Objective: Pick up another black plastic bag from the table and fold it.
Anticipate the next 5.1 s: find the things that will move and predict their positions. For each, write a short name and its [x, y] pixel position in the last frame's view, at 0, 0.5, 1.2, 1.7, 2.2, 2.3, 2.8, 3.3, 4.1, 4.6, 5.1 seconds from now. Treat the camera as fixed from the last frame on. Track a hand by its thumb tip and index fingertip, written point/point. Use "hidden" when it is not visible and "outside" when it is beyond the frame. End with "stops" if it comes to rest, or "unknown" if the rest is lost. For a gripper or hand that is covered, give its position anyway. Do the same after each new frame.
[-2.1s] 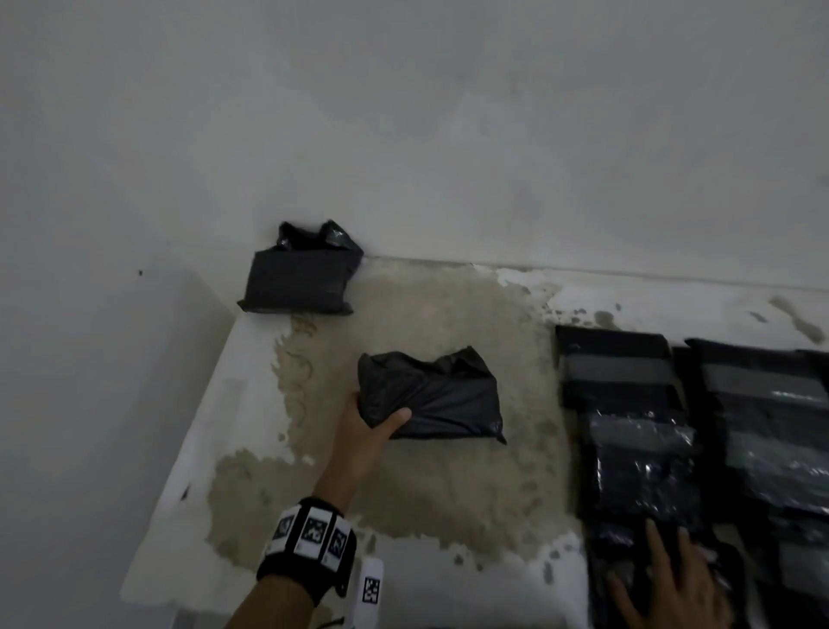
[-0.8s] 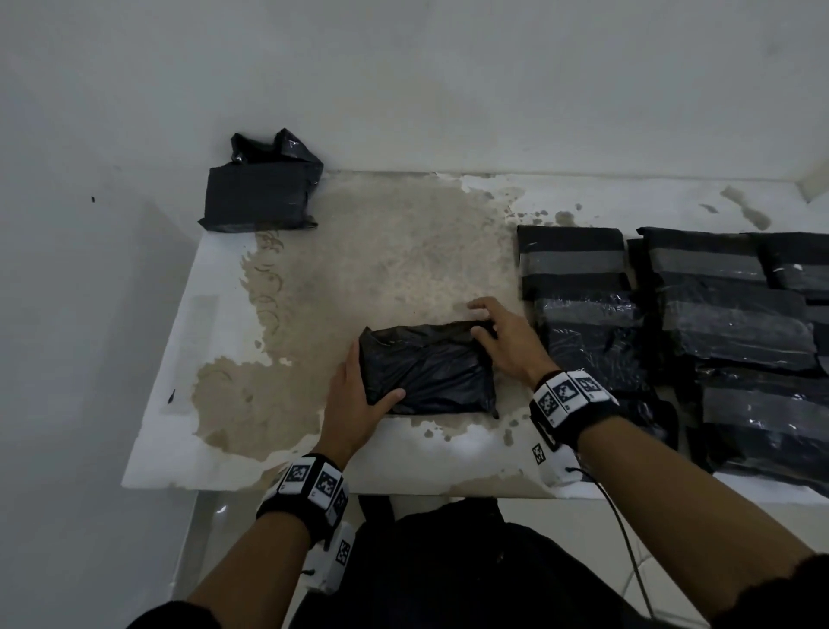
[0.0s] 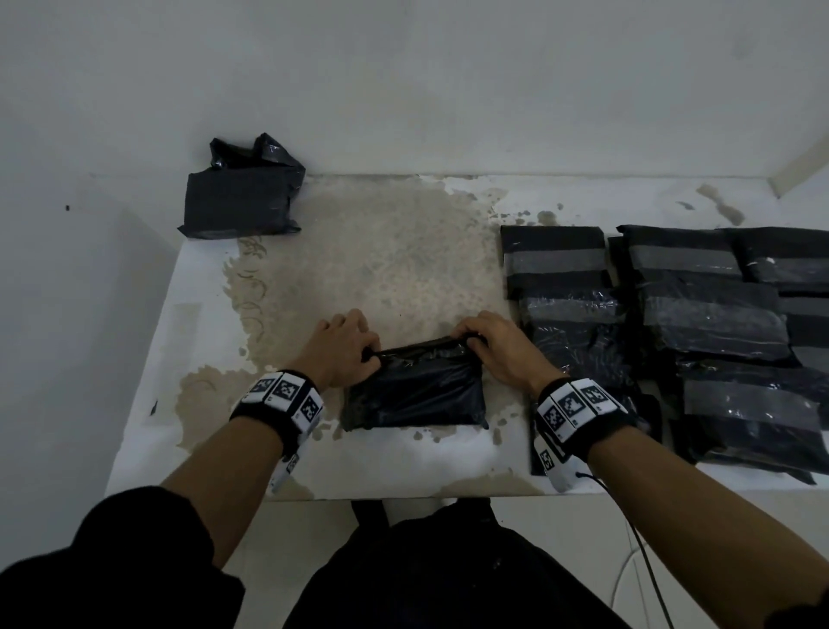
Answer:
black plastic bag: [417, 385] [422, 389] [417, 386] [416, 376] [415, 379] [414, 379] [416, 370] [416, 365] [415, 368] stops
left hand: [378, 355]/[375, 348] [373, 350]/[366, 353] [359, 338]/[357, 330] [359, 330]/[354, 338] [359, 350]/[350, 346] [356, 350]/[348, 346] [354, 339]/[347, 342] [348, 347]/[352, 344] [348, 357]/[350, 349] [370, 359]/[348, 348] [403, 395]/[405, 363]
right hand: [472, 341]/[453, 338] [474, 341]/[458, 340] [462, 347]/[460, 321] [455, 341]/[459, 348] [466, 342]/[458, 340] [471, 342]/[460, 337] [477, 335]/[464, 326] [479, 337]/[468, 342] [476, 344]/[468, 342] [475, 358]/[472, 345] [479, 363]/[476, 341]

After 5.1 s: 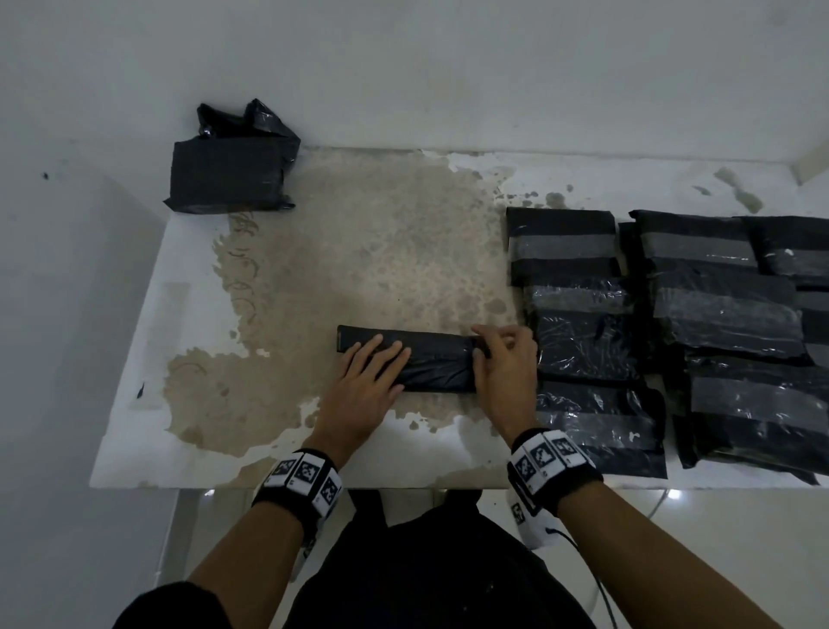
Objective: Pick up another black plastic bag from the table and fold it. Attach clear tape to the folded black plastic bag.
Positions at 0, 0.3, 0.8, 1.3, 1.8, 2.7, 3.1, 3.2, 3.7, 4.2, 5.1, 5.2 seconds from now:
black plastic bag: [417, 361] [415, 359] [414, 360] [418, 361] [413, 360] [390, 352] stops
left hand: [400, 384]/[403, 350] [400, 385]/[400, 351] [395, 385]/[364, 341] [387, 384]/[362, 340] [374, 381]/[357, 334] [185, 306]/[175, 273] [171, 303]/[177, 284] [169, 302]/[176, 289] [149, 291]/[147, 285] [277, 353]/[257, 322] [255, 346]/[235, 321] [248, 340]/[228, 316]
right hand: [480, 352]/[477, 329] [413, 387]/[419, 346] [439, 388]/[463, 347] [449, 384]/[479, 345] [419, 391]/[418, 353] [415, 388]/[422, 355] [414, 387]/[423, 355] [413, 387]/[423, 355] [411, 387]/[422, 356] [409, 389]/[425, 356] [425, 397]/[421, 356] [425, 398]/[421, 356]

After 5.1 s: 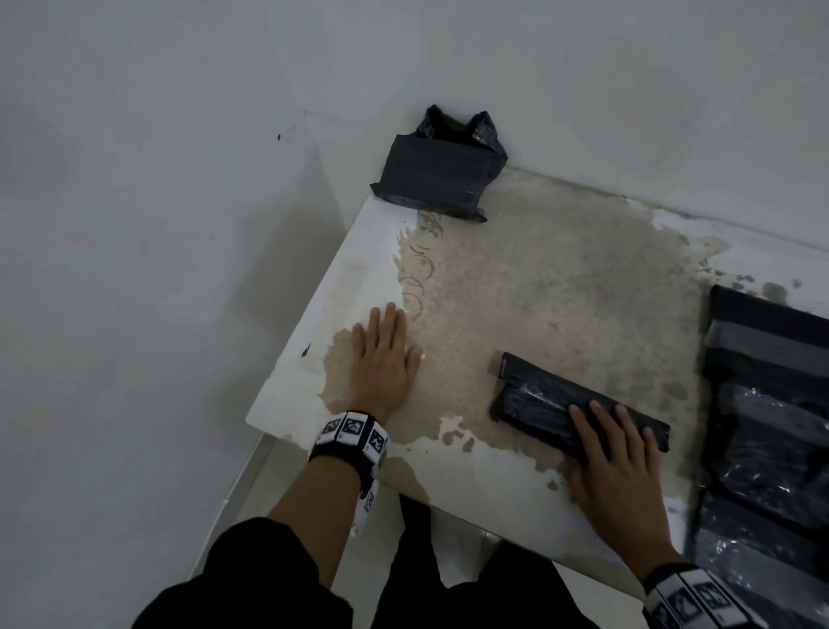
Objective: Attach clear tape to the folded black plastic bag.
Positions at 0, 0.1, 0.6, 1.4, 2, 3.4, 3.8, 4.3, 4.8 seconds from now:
strip of clear tape: [337, 300] [337, 300] [337, 300] [337, 300] [337, 300] hidden hidden hidden [309, 304]
left hand: [417, 346]/[399, 314] [412, 338]/[394, 307] [435, 445]/[415, 396] [365, 448]/[361, 426] [348, 432]/[319, 406] [352, 296]/[341, 262] [341, 282]/[349, 255] [340, 266]/[342, 270] [321, 291]/[313, 291]
right hand: [578, 463]/[581, 416] [578, 463]/[581, 416] [570, 459]/[581, 413] [567, 447]/[575, 402] [559, 442]/[563, 397] [555, 433]/[561, 400] stops

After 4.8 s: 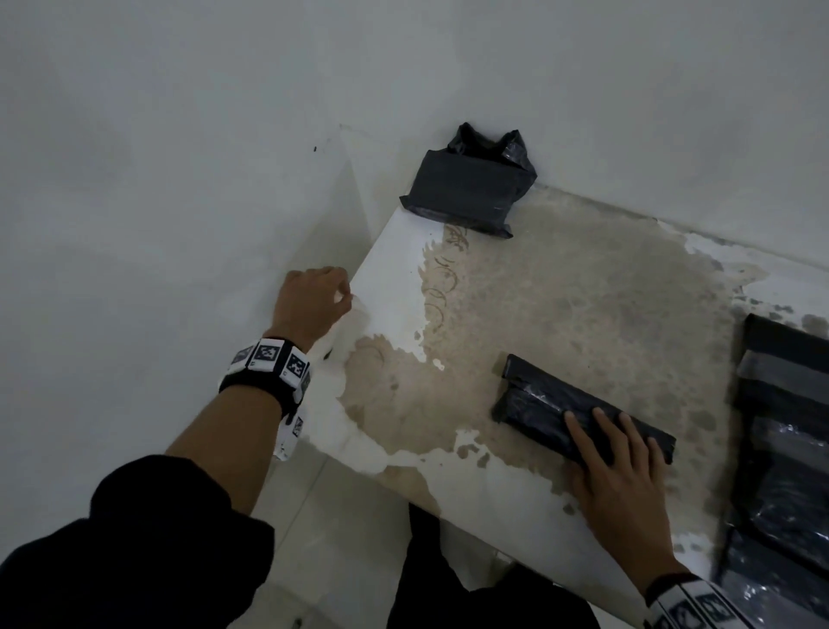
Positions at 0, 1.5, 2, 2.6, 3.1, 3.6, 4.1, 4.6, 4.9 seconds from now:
strip of clear tape: [334, 309] [611, 390] [611, 407] [612, 410] [606, 412] [612, 416] [599, 415] [578, 415] [577, 412]
left hand: [346, 297]/[339, 296] [587, 345]/[573, 353] [572, 367]/[542, 388] [564, 373]/[538, 390] [557, 378]/[540, 398] [555, 379]/[539, 396] [552, 380]/[532, 396] [523, 383]/[509, 399] [522, 376]/[510, 392]
right hand: [576, 457]/[578, 423] [649, 416]/[638, 438] [680, 426]/[698, 455] [713, 418]/[698, 424] [685, 422]/[710, 417] [702, 424]/[699, 439] [688, 434]/[680, 446] [648, 433]/[646, 452] [647, 435]/[647, 453]

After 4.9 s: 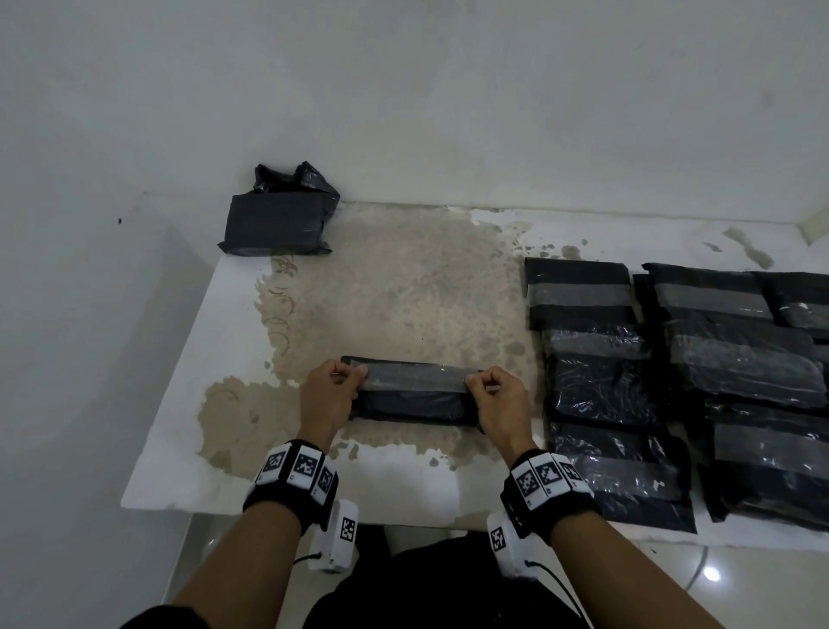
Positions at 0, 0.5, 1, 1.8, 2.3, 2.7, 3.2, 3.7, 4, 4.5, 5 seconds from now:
left hand: [362, 364]/[356, 382] [368, 368]/[358, 382] [365, 369]/[354, 384] [361, 370]/[348, 386] [358, 370]/[348, 384] [358, 366]/[351, 381] [355, 372]/[349, 388] [347, 373]/[348, 389] [344, 377]/[345, 395] [369, 385]/[369, 369] [400, 407]/[397, 374]
right hand: [470, 374]/[473, 389] [469, 378]/[473, 388] [466, 382]/[472, 393] [466, 385]/[472, 394] [471, 383]/[474, 390] [474, 383]/[475, 391] [468, 388]/[473, 394] [478, 391]/[483, 392] [481, 391]/[482, 392] [478, 382]/[483, 393] [484, 380]/[485, 395]

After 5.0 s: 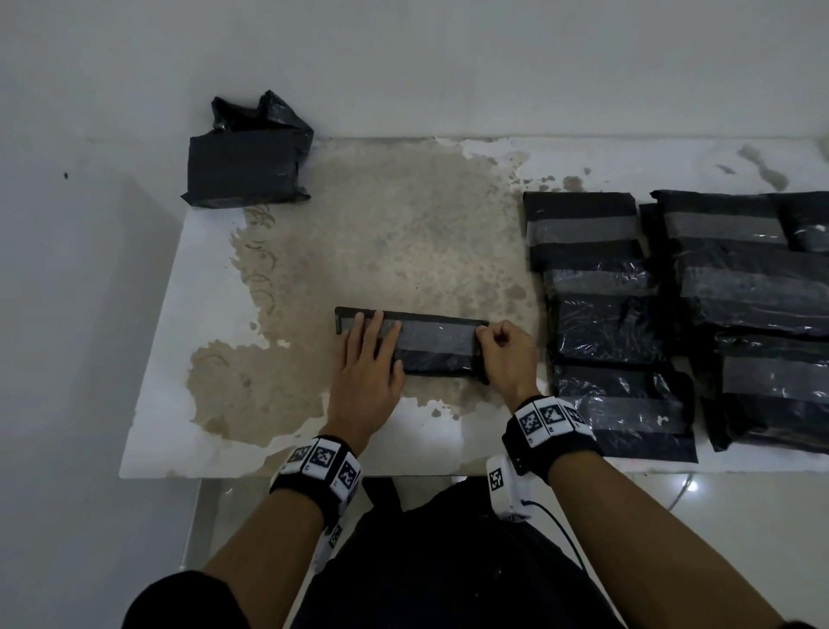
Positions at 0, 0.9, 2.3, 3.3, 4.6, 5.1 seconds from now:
left hand: [398, 361]/[392, 327] [431, 371]/[420, 326] [382, 349]/[348, 327] [403, 363]/[387, 325] [371, 327]/[347, 307] [345, 329]/[341, 314]
right hand: [484, 327]/[485, 343] [438, 372]/[451, 332] [458, 364]/[479, 327] [449, 376]/[461, 334] [461, 325]/[460, 302] [476, 325]/[469, 301]

